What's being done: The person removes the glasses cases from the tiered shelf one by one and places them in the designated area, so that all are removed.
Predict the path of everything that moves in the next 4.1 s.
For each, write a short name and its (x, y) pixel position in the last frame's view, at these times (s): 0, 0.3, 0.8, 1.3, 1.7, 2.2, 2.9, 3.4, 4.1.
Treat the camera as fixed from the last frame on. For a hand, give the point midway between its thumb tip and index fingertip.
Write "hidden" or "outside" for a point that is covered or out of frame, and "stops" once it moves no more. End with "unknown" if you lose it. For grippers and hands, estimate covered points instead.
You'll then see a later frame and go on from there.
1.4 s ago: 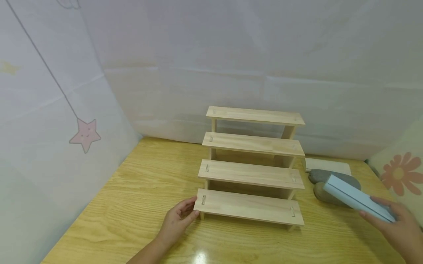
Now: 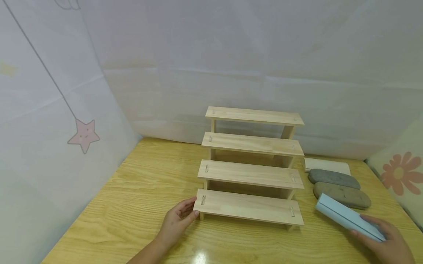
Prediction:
right hand: (352, 220) (351, 220) (350, 221) (349, 222) (349, 223) (349, 224) (355, 223) (360, 220) (361, 217)

